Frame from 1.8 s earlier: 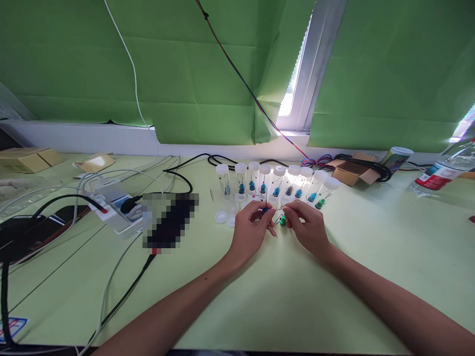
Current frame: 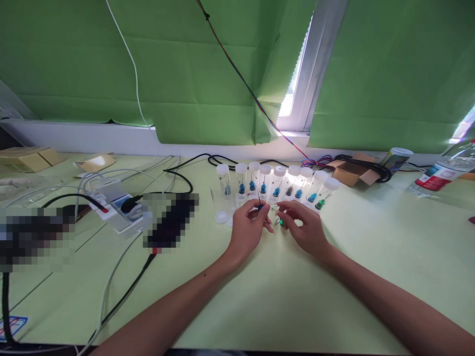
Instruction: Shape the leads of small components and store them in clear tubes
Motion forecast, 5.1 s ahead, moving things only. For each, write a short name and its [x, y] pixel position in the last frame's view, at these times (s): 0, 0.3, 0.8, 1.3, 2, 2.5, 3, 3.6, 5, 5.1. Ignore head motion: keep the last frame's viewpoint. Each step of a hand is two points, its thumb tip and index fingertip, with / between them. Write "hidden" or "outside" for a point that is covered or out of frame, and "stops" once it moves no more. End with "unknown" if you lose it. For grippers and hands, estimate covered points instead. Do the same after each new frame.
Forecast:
small blue component with wire leads: [259, 207] [259, 207] [262, 209] stops
left hand: [271, 204]/[270, 209] [271, 204]/[270, 209] [274, 207]/[272, 210] [277, 210]/[274, 214] [278, 212]/[277, 216] [276, 212]/[276, 217] [273, 206]/[272, 211] [274, 207]/[272, 212] [279, 209]/[277, 213] [279, 209]/[277, 213]
right hand: [282, 213]/[277, 208] [281, 214]/[276, 210] [283, 211]/[276, 211] [285, 210]/[280, 217] [285, 207]/[287, 222] [284, 205]/[289, 222] [283, 210]/[281, 203] [284, 209]/[281, 206] [286, 207]/[288, 217] [287, 207]/[288, 217]

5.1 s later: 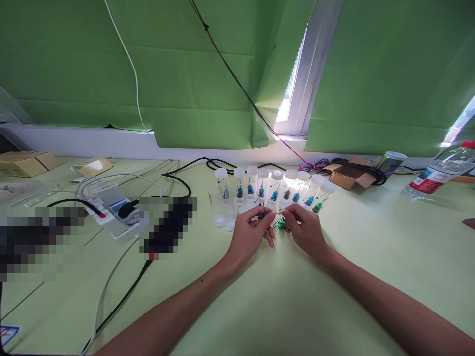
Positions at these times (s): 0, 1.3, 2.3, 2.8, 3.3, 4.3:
small blue component with wire leads: [262, 215] [261, 216] [264, 222] [266, 225] [269, 227] [275, 233]
left hand: [277, 213]/[275, 217] [273, 209]/[272, 218] [278, 219]/[274, 220] [277, 224]/[274, 228] [277, 226]/[280, 229] [281, 232]/[283, 234]
right hand: [284, 211]/[286, 221] [283, 212]/[283, 222] [281, 209]/[281, 215] [279, 214]/[278, 218] [279, 225]/[272, 228] [285, 230]/[275, 232]

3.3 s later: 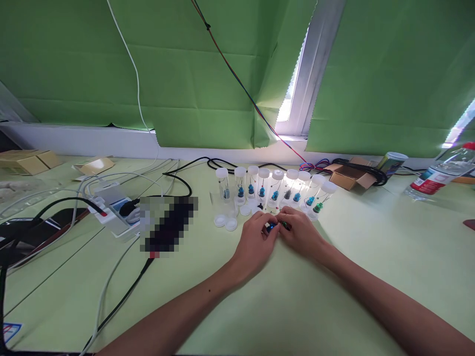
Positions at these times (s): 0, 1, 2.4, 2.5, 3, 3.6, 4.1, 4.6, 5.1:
small blue component with wire leads: [270, 226] [275, 232] [280, 231] [279, 228] [269, 225] [263, 216] stops
left hand: [278, 225]/[281, 228] [281, 231]/[284, 234] [285, 232]/[287, 232] [284, 229]/[285, 228] [272, 210]/[272, 218] [263, 203]/[262, 211] [265, 206]/[264, 213] stops
right hand: [280, 224]/[273, 228] [286, 229]/[275, 232] [267, 245]/[267, 249] [269, 242]/[267, 246] [270, 237]/[271, 244] [267, 231]/[261, 232] [259, 242]/[260, 242] [276, 216]/[274, 217] [282, 211]/[284, 218]

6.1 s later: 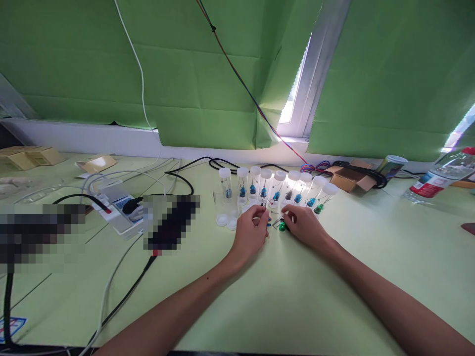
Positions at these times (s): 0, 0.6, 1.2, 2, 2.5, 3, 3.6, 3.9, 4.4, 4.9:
small blue component with wire leads: [268, 222] [271, 223] [273, 223] [274, 218] [274, 219] [273, 218] [271, 216] [270, 214] [267, 212] [264, 210]
left hand: [271, 211]/[269, 215] [273, 210]/[274, 214] [276, 212]/[274, 217] [282, 222]/[281, 216] [278, 226]/[282, 219] [276, 224]/[280, 218] [276, 222]/[278, 215] [274, 222]/[277, 214] [274, 219]/[273, 211] [274, 210]/[271, 209]

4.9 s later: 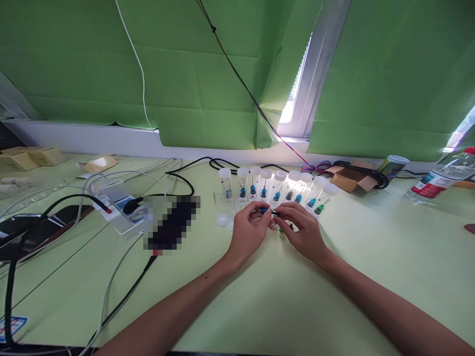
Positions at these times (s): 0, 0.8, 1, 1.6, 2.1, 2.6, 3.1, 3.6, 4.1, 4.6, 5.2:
small blue component with wire leads: [264, 211] [270, 211] [271, 211] [274, 210] [274, 210] [275, 210] [274, 212] [274, 211] [282, 205] [277, 211] [277, 215]
left hand: [274, 211]/[271, 210] [274, 208]/[272, 208] [274, 209]/[272, 207] [275, 208]/[275, 206] [275, 208]/[275, 207] [275, 210]/[275, 207] [278, 212]/[277, 209] [280, 214]/[281, 207] [276, 211]/[280, 212] [275, 205]/[274, 219] [277, 207]/[277, 217]
right hand: [279, 219]/[273, 214] [280, 216]/[276, 212] [281, 215]/[277, 212] [285, 214]/[280, 210] [284, 214]/[280, 210] [286, 212]/[281, 209] [285, 211]/[283, 214] [285, 209]/[283, 216] [292, 203]/[290, 211] [289, 208]/[285, 214] [285, 210]/[283, 216]

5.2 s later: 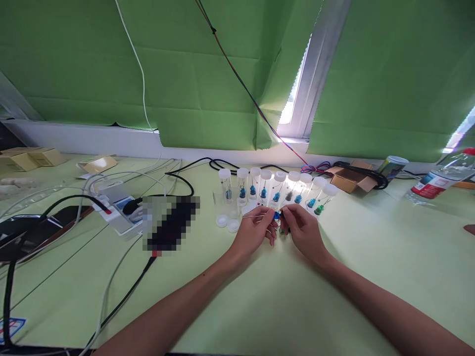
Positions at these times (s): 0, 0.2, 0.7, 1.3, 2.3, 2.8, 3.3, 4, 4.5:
left hand: [277, 208]/[277, 218] [278, 209]/[278, 222] [278, 211]/[277, 227] [277, 211]/[276, 226] [278, 212]/[280, 228] [276, 210]/[276, 226] [278, 212]/[279, 229] stops
right hand: [285, 211]/[282, 217] [285, 211]/[282, 217] [284, 211]/[281, 218] [284, 211]/[280, 218] [286, 211]/[289, 233] [282, 214]/[283, 226] [286, 211]/[290, 235] [281, 216]/[286, 231] [286, 212]/[289, 234]

